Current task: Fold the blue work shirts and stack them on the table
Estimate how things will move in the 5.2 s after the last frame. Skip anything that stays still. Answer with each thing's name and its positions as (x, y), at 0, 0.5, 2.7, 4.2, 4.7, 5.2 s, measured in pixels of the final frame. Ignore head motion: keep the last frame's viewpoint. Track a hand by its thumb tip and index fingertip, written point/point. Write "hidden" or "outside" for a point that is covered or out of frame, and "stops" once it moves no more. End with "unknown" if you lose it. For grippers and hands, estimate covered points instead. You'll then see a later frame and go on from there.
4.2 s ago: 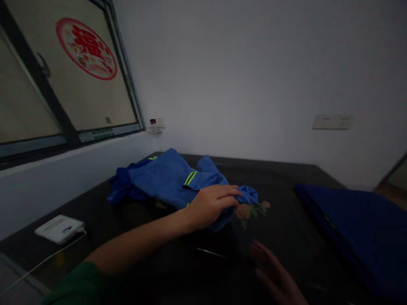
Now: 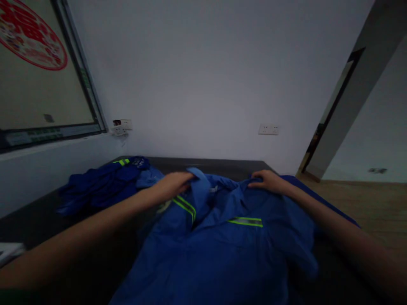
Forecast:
light blue work shirt with reflective stripes: (216, 254) (212, 278) (199, 203) (197, 253) stops
left hand: (189, 186)/(195, 181) (197, 203)/(198, 196) unknown
right hand: (249, 184)/(251, 184) (257, 209)/(252, 205) (250, 132)/(254, 133) (210, 184)/(215, 186) (216, 181)/(216, 181) unknown

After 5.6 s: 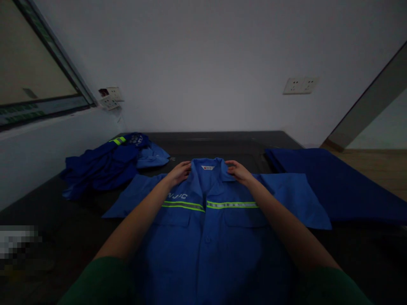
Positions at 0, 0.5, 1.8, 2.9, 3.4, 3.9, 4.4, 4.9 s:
light blue work shirt with reflective stripes: (208, 237) (208, 236) (207, 236) (208, 234) (208, 233) (208, 238) (209, 239) (210, 226)
left hand: (193, 166)/(192, 164) (198, 182)/(204, 180) (202, 183)/(207, 177) (200, 158)/(200, 160) (201, 167)/(203, 166) (206, 186)/(206, 184) (170, 173)/(167, 173) (170, 166)/(167, 166)
right hand: (228, 172)/(225, 164) (222, 178)/(216, 179) (208, 194)/(208, 186) (218, 160)/(219, 160) (213, 172)/(211, 170) (207, 194)/(207, 189) (243, 173)/(246, 172) (241, 163)/(243, 160)

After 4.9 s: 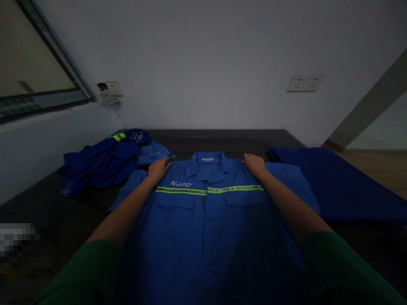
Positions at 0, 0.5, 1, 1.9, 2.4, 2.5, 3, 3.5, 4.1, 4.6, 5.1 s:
left hand: (171, 164)/(168, 163) (201, 168)/(198, 159) (196, 158)/(194, 152) (188, 159)/(186, 161) (184, 160)/(185, 159) (184, 159)/(185, 157) (199, 162)/(197, 155) (214, 158)/(215, 152) (218, 159)/(218, 152) stops
right hand: (243, 161)/(246, 158) (219, 171)/(220, 162) (220, 158)/(217, 155) (197, 154)/(192, 152) (193, 152)/(191, 154) (194, 152)/(192, 152) (213, 146)/(208, 147) (222, 158)/(217, 161) (220, 157)/(219, 159) (220, 157)/(221, 153) (221, 156)/(222, 153)

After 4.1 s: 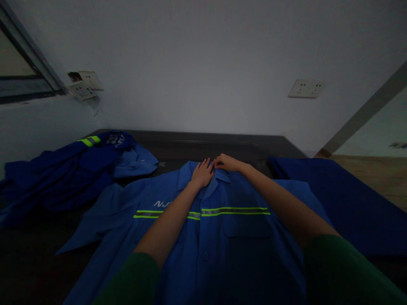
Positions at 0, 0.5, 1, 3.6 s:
light blue work shirt with reflective stripes: (205, 250) (206, 251) (206, 251) (211, 267)
left hand: (214, 170)/(214, 162) (214, 172)/(217, 164) (213, 169)/(217, 161) (94, 202)/(86, 189)
right hand: (217, 168)/(216, 170) (216, 168)/(218, 163) (218, 167)/(218, 162) (308, 202)/(305, 194)

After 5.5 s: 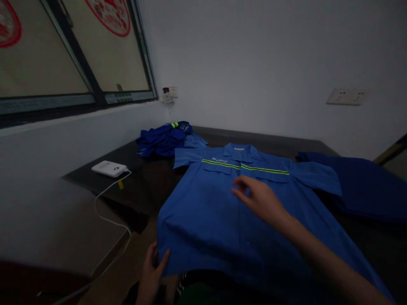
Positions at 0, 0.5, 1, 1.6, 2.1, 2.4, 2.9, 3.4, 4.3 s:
light blue work shirt with reflective stripes: (245, 212) (249, 213) (255, 214) (264, 211) (264, 210) (263, 209) (262, 212) (261, 211) (266, 212)

